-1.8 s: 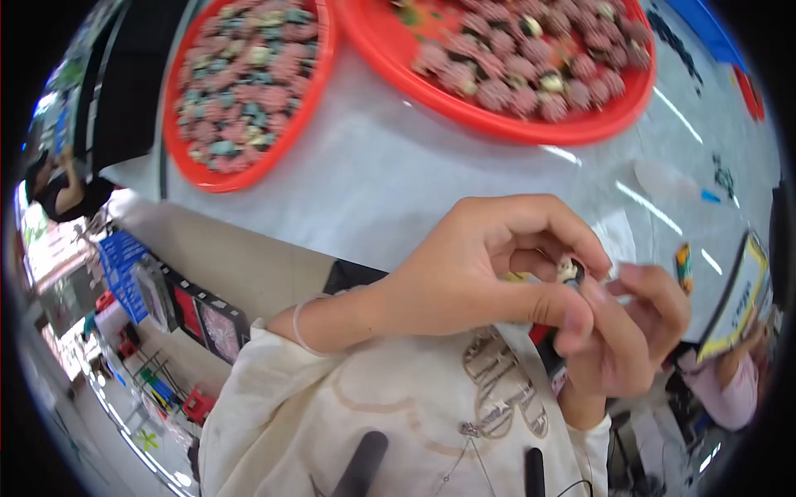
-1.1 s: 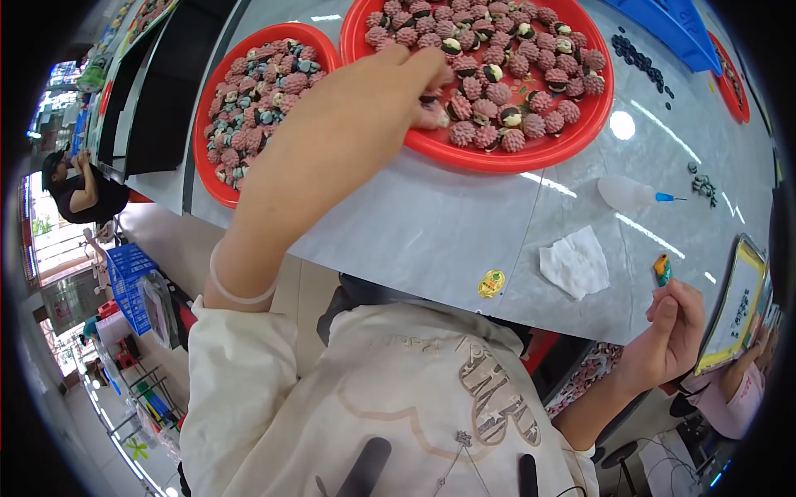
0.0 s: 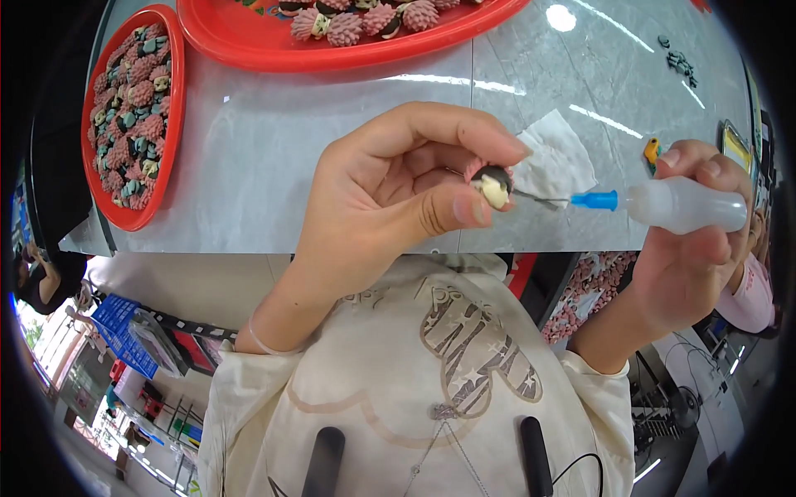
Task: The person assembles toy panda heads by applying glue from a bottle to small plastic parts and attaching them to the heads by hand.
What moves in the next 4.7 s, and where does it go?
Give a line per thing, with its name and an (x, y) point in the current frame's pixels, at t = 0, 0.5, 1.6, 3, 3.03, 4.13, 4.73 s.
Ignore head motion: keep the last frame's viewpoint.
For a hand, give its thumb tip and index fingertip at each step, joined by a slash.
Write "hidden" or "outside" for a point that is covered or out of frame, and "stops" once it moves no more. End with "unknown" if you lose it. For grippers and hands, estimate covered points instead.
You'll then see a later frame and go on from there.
translucent glue bottle with blue needle tip: (678, 205) (663, 238) (623, 90) stops
pink toy head with cream face: (490, 184) (493, 184) (496, 190) (500, 197) (500, 198) hidden hidden
small blue-grey toy body: hidden hidden (683, 63) (533, 207) (532, 207) hidden hidden
left hand: (498, 212)/(490, 134) (497, 203)/(499, 140) (501, 196)/(483, 157) (498, 214)/(486, 150) (499, 216)/(486, 154) (85, 102)/(85, 67) (261, 15)/outside
right hand: (715, 304)/(702, 178) (698, 282)/(714, 198) (686, 96)/(690, 70) (522, 227)/(566, 206) (522, 225)/(566, 206) (643, 210)/(649, 180) (679, 155)/(683, 132)

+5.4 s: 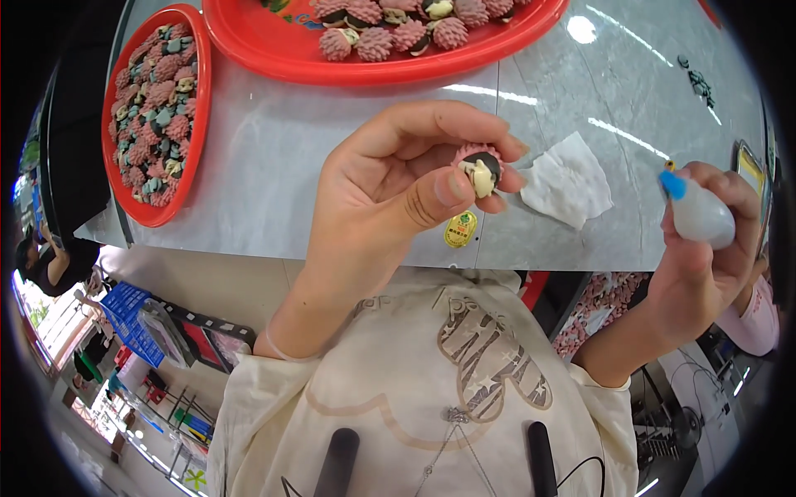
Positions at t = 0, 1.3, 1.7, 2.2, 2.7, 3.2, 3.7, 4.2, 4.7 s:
translucent glue bottle with blue needle tip: (700, 212) (701, 144) (644, 113) stops
pink toy head with cream face: (478, 170) (510, 186) (486, 186) (493, 190) (503, 194) (520, 203) (519, 213) (473, 211) hidden
small blue-grey toy body: hidden hidden hidden (710, 115) (670, 214) (583, 213) (548, 225) (490, 232) hidden
left hand: (473, 180)/(485, 120) (511, 204)/(503, 140) (480, 201)/(474, 150) (498, 204)/(484, 156) (511, 205)/(498, 147) (520, 220)/(519, 154) (514, 225)/(517, 167) (482, 246)/(483, 167) (341, 0)/outside
right hand: (694, 257)/(704, 158) (703, 186)/(707, 143) (660, 129)/(679, 88) (717, 121)/(715, 108) (702, 223)/(670, 177) (584, 241)/(605, 188) (531, 239)/(574, 215) (537, 289)/(568, 224) (713, 215)/(705, 176)

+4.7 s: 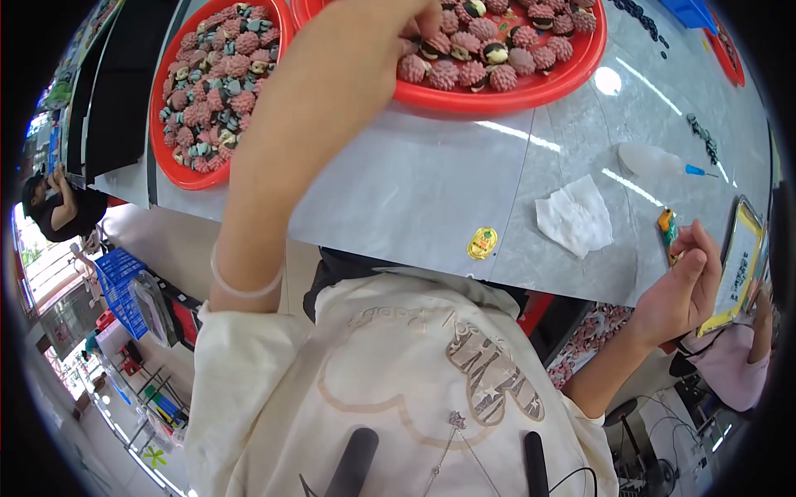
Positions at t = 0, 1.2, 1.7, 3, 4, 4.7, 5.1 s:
translucent glue bottle with blue needle tip: (652, 162) (679, 237) (669, 247) (644, 176) stops
pink toy head with cream face: hidden (532, 206) (533, 207) (525, 210) (533, 223) (527, 219) hidden
small blue-grey toy body: hidden hidden hidden hidden (562, 235) (543, 222) hidden
left hand: (428, 30)/(434, 10) (530, 214)/(540, 172) (539, 220)/(544, 172) (521, 221)/(526, 188) (531, 233)/(534, 187) (532, 235)/(542, 196) (251, 62)/(237, 24)
right hand: (703, 256)/(700, 223) (705, 284)/(689, 200) (707, 287)/(697, 218) (710, 166)/(716, 145) (559, 254)/(588, 224) (549, 234)/(566, 227) (625, 265)/(638, 226)

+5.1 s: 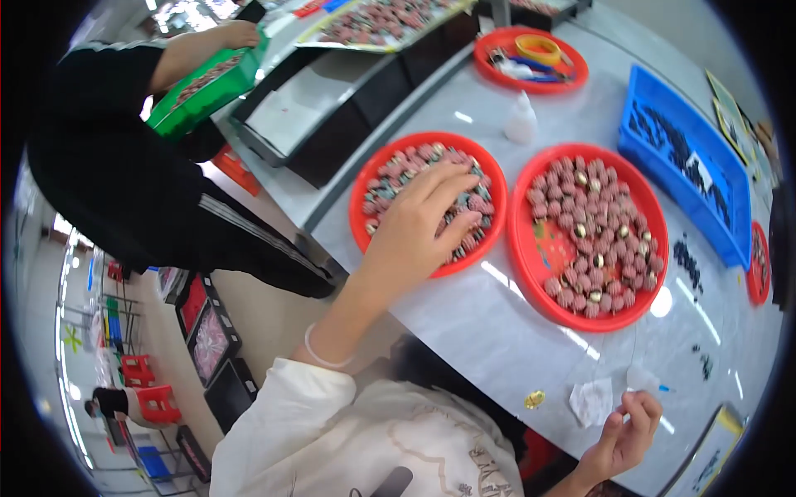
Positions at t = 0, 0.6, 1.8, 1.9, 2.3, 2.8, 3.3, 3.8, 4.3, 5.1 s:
translucent glue bottle with blue needle tip: (643, 379) (643, 379) (643, 379) (643, 379) (643, 379) (643, 379) (643, 379) (640, 384) (651, 404) (623, 394)
left hand: (482, 226)/(485, 192) (461, 215)/(450, 167) (462, 218)/(460, 196) (448, 216)/(447, 194) (570, 199)/(577, 173) (602, 239)/(609, 223) (608, 258)/(615, 250) (578, 400)/(591, 383) (572, 372)/(578, 353) (574, 377)/(580, 356)
right hand: (612, 418)/(626, 400) (614, 396)/(620, 392) (605, 396)/(606, 390) (604, 394)/(604, 388) (605, 408)/(609, 401) (612, 416)/(616, 410) (647, 411)/(658, 400) (638, 385)/(657, 365) (646, 421)/(665, 394) (619, 424)/(648, 398)

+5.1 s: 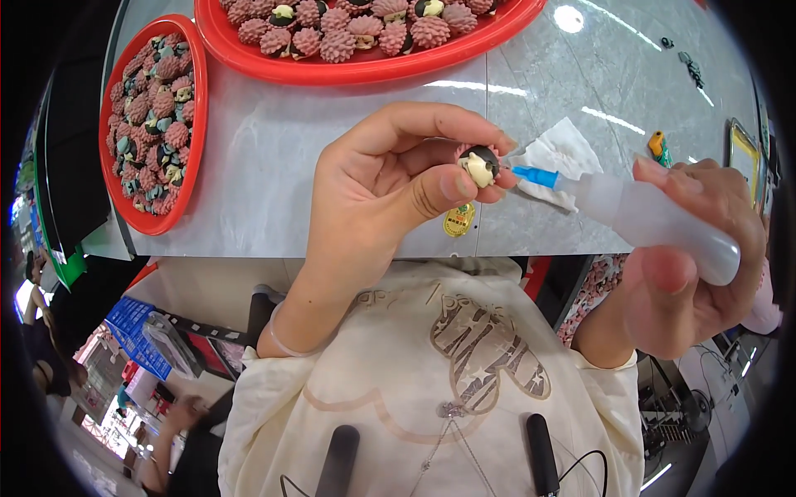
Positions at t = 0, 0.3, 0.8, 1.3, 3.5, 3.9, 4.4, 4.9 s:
translucent glue bottle with blue needle tip: (653, 221) (692, 198) (633, 87) (624, 95) (624, 95) (624, 95) (624, 95) (679, 150)
pink toy head with cream face: (479, 165) (477, 163) (463, 177) (475, 174) (187, 99) hidden hidden hidden
small blue-grey toy body: hidden hidden hidden (686, 72) (207, 103) hidden hidden hidden
pink toy head with cream face: hidden hidden hidden hidden hidden hidden outside (478, 150)
left hand: (481, 184)/(478, 124) (479, 184)/(477, 125) (462, 188)/(452, 147) (467, 189)/(464, 145) (237, 105)/(203, 63) outside outside (465, 153)/(474, 118)
right hand: (651, 260)/(680, 161) (701, 255)/(699, 165) (620, 113)/(634, 77) (697, 83)/(689, 67) (593, 253)/(605, 196) (652, 193)/(651, 173) (662, 127)/(675, 96) (690, 171)/(668, 109)

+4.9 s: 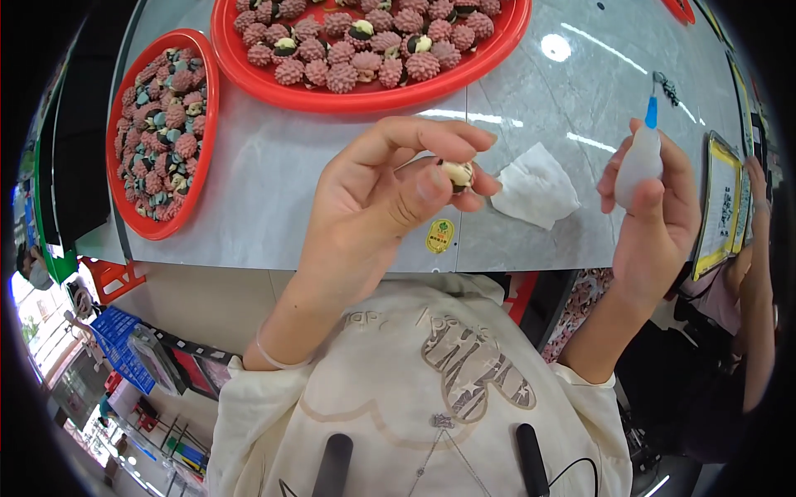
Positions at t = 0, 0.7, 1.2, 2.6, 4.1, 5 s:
translucent glue bottle with blue needle tip: (639, 165) (614, 189) (597, 220) (585, 109) stops
pink toy head with cream face: (456, 175) (460, 186) (464, 188) (460, 191) (476, 204) (446, 192)
small blue-grey toy body: hidden hidden hidden (669, 102) (508, 204) (471, 199)
left hand: (445, 177)/(455, 148) (454, 195)/(462, 150) (462, 200)/(465, 152) (454, 199)/(449, 167) (471, 222)/(466, 176) (453, 216)/(457, 159)
right hand: (654, 184)/(636, 131) (660, 216)/(627, 154) (607, 285)/(629, 195) (675, 113)/(670, 93) (506, 232)/(532, 197) (484, 245)/(501, 218)

